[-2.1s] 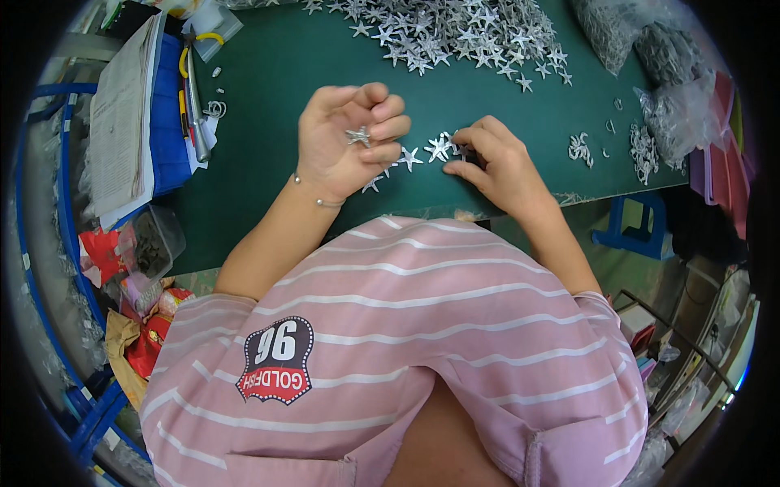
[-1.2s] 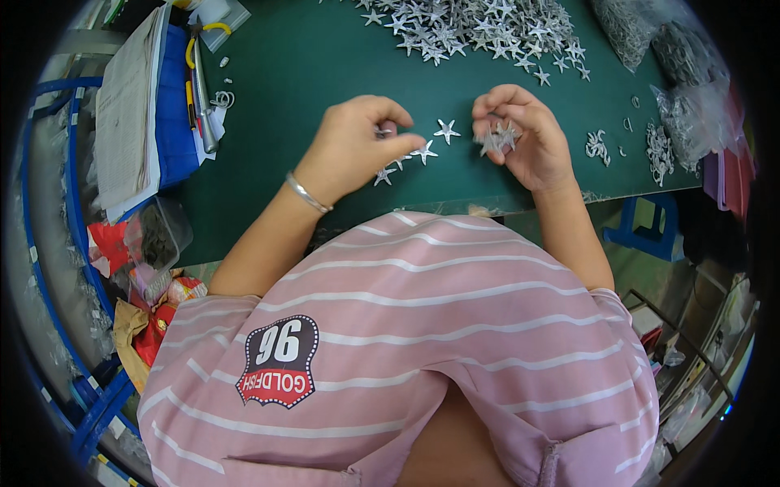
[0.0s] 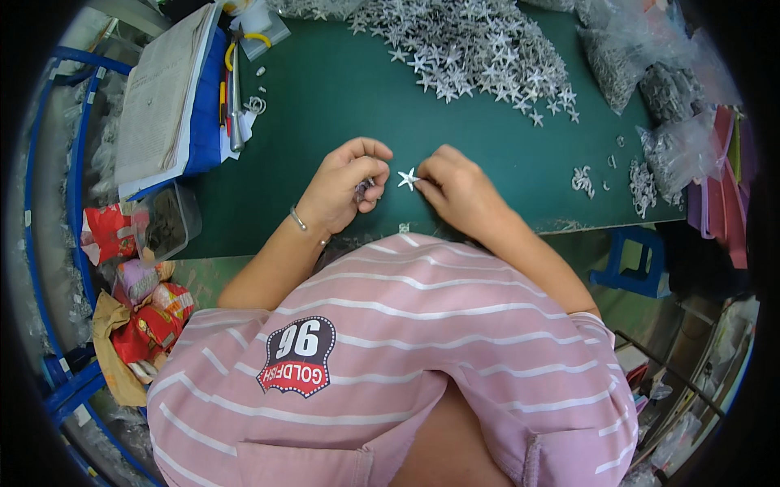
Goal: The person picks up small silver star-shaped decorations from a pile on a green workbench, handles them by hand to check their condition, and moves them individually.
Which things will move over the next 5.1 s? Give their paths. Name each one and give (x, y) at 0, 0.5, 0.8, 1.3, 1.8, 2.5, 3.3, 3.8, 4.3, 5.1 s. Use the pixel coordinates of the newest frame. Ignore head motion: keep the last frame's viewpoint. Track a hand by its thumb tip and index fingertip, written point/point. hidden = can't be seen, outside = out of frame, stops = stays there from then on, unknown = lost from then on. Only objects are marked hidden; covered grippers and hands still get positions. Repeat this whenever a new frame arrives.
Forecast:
handful of silver stars: (364, 189) (374, 134) outside hidden hidden hidden hidden hidden hidden hidden
handful of silver stars: hidden hidden hidden (399, 137) (379, 129) (410, 133) (445, 139) (433, 152) hidden hidden
left hand: (382, 165)/(386, 156) (370, 112)/(383, 111) outside (399, 142)/(399, 128) (390, 135)/(389, 125) (447, 128)/(451, 114) (440, 140)/(445, 128) (449, 166)/(441, 149) (432, 150)/(426, 136) (435, 136)/(433, 135)
right hand: (421, 183)/(426, 176) (425, 98)/(418, 72) (438, 132)/(427, 103) (461, 140)/(459, 126) (440, 102)/(439, 97) (481, 146)/(486, 133) (496, 149)/(498, 147) (494, 152)/(496, 146) (456, 164)/(467, 154) (472, 162)/(473, 154)

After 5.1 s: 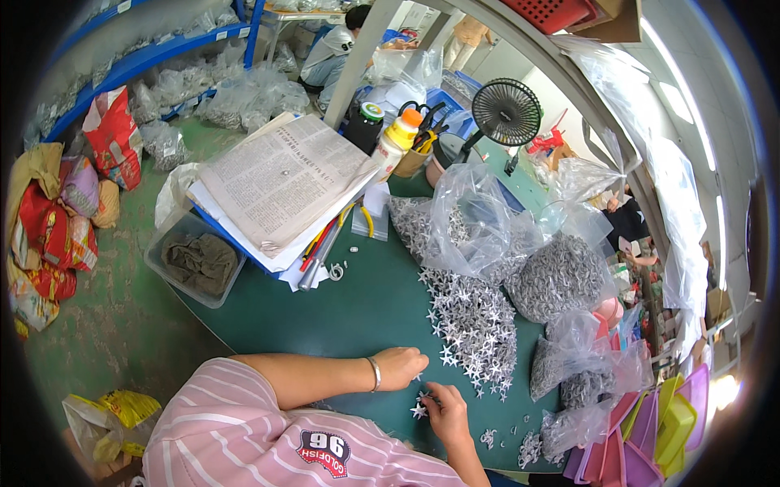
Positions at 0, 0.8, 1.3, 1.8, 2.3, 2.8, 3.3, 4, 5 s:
handful of silver stars: hidden hidden hidden (417, 367) (421, 379) (410, 402) (393, 389) (461, 274) hidden
left hand: (413, 372)/(412, 370) (408, 377)/(407, 375) (430, 375)/(427, 371) (423, 379)/(424, 375) (437, 369)/(431, 376) (412, 405)/(415, 399) (417, 375)/(411, 386) (469, 235)/(477, 263) (436, 277)/(429, 262)
right hand: (425, 398)/(430, 394) (433, 392)/(438, 391) (436, 398)/(445, 394) (437, 395)/(441, 395) (456, 409)/(459, 408) (418, 415)/(427, 405) (419, 414)/(428, 410) (457, 384)/(453, 383) (421, 302)/(430, 285)

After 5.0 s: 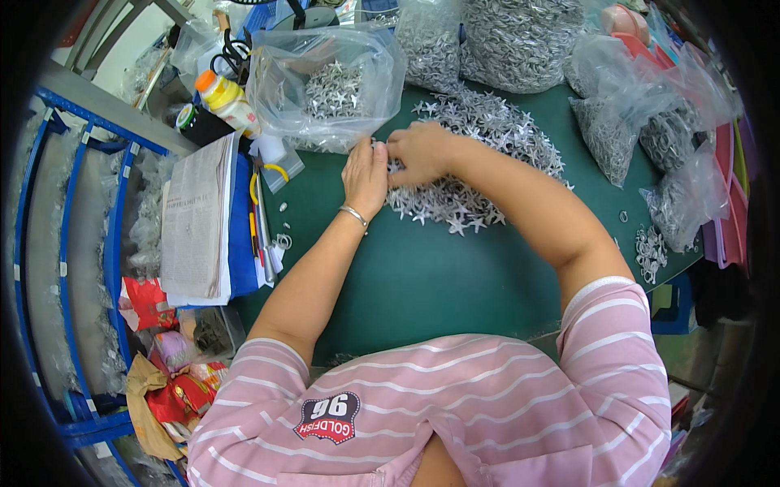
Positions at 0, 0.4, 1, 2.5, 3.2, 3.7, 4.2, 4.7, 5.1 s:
open clear plastic bag of stars: (327, 89) (327, 89) (329, 71) (325, 169) stops
pile of silver stars: (475, 158) (475, 194) (464, 209) stops
left hand: (379, 147)/(372, 134) (411, 179)/(411, 157) (299, 38)/(289, 40) (421, 311)/(427, 302) (435, 294)/(433, 288) (408, 277)/(410, 262) (443, 280)/(440, 270) (442, 287)/(447, 279) (430, 268)/(426, 271)
right hand: (389, 183)/(394, 154) (428, 250)/(419, 223) (378, 134)/(371, 115) (480, 304)/(473, 283) (481, 293)/(483, 284) (478, 286)/(483, 286) (475, 290)/(481, 279) (483, 291)/(492, 287) (511, 273)/(514, 275)

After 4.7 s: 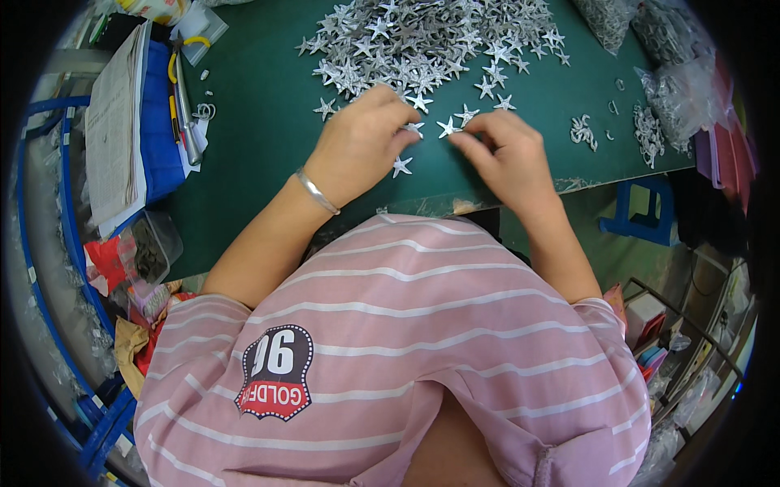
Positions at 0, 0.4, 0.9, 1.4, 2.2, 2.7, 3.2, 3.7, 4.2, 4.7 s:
handful of silver stars: (374, 117) (377, 115) hidden hidden hidden hidden hidden (366, 97) (410, 101) (441, 106)
handful of silver stars: hidden (515, 149) (516, 141) (496, 103) (511, 102) (520, 101) (522, 81) (527, 97) (541, 94) (500, 84)
left hand: (408, 132)/(413, 119) (388, 92)/(382, 97) (426, 118)/(428, 108) (418, 94)/(413, 73) (428, 125)/(433, 117) (381, 80)/(383, 83) (426, 96)/(424, 76) (389, 60)/(400, 59) (446, 101)/(442, 91) (432, 104)/(435, 95)
right hand: (462, 136)/(472, 132) (498, 112)/(500, 116) (512, 119)/(516, 107) (479, 101)/(481, 86) (465, 121)/(464, 111) (498, 99)/(512, 90) (492, 78)/(502, 65) (518, 63)/(507, 60) (532, 68)/(526, 66) (478, 83)/(486, 79)

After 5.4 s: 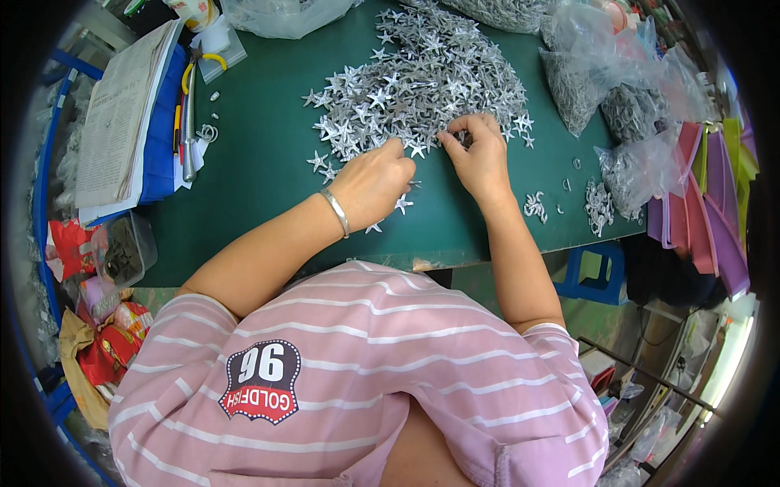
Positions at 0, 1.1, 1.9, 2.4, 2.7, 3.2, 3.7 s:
handful of silver stars: (413, 185) (353, 184) (367, 180) (376, 178) (371, 173) (360, 177) outside
handful of silver stars: (463, 139) (475, 153) (471, 161) (463, 170) (458, 177) hidden hidden
left hand: (401, 190)/(403, 178) (383, 150)/(385, 155) (426, 156)/(427, 154) (404, 151)/(406, 160) (370, 142)/(387, 153) (366, 153)/(388, 151) outside
right hand: (442, 137)/(456, 123) (462, 147)/(466, 138) (447, 159)/(451, 155) (433, 160)/(439, 156) (446, 140)/(442, 147) (375, 179)/(371, 165) (439, 192)/(440, 184)

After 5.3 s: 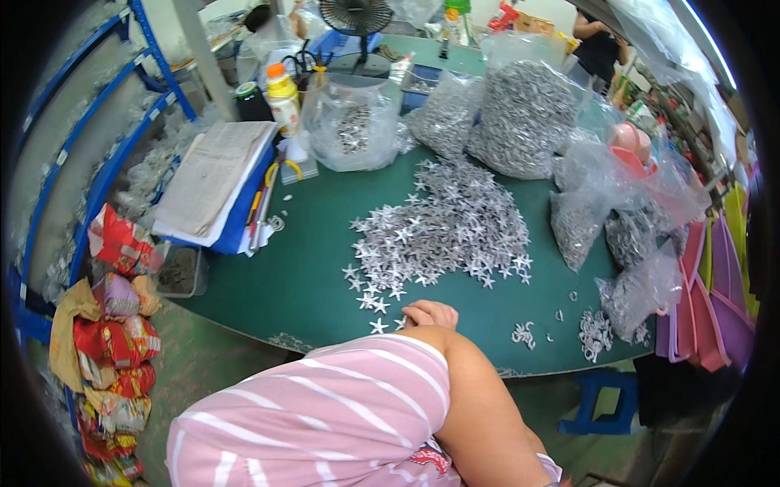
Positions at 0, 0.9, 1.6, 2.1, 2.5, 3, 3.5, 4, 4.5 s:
right hand: (404, 320)/(405, 308) (435, 310)/(432, 304) (445, 311)/(440, 305) (400, 307)/(405, 291) (388, 313)/(387, 300) (391, 299)/(393, 292) (399, 298)/(399, 293) (394, 297)/(395, 295) (385, 293)/(387, 291)

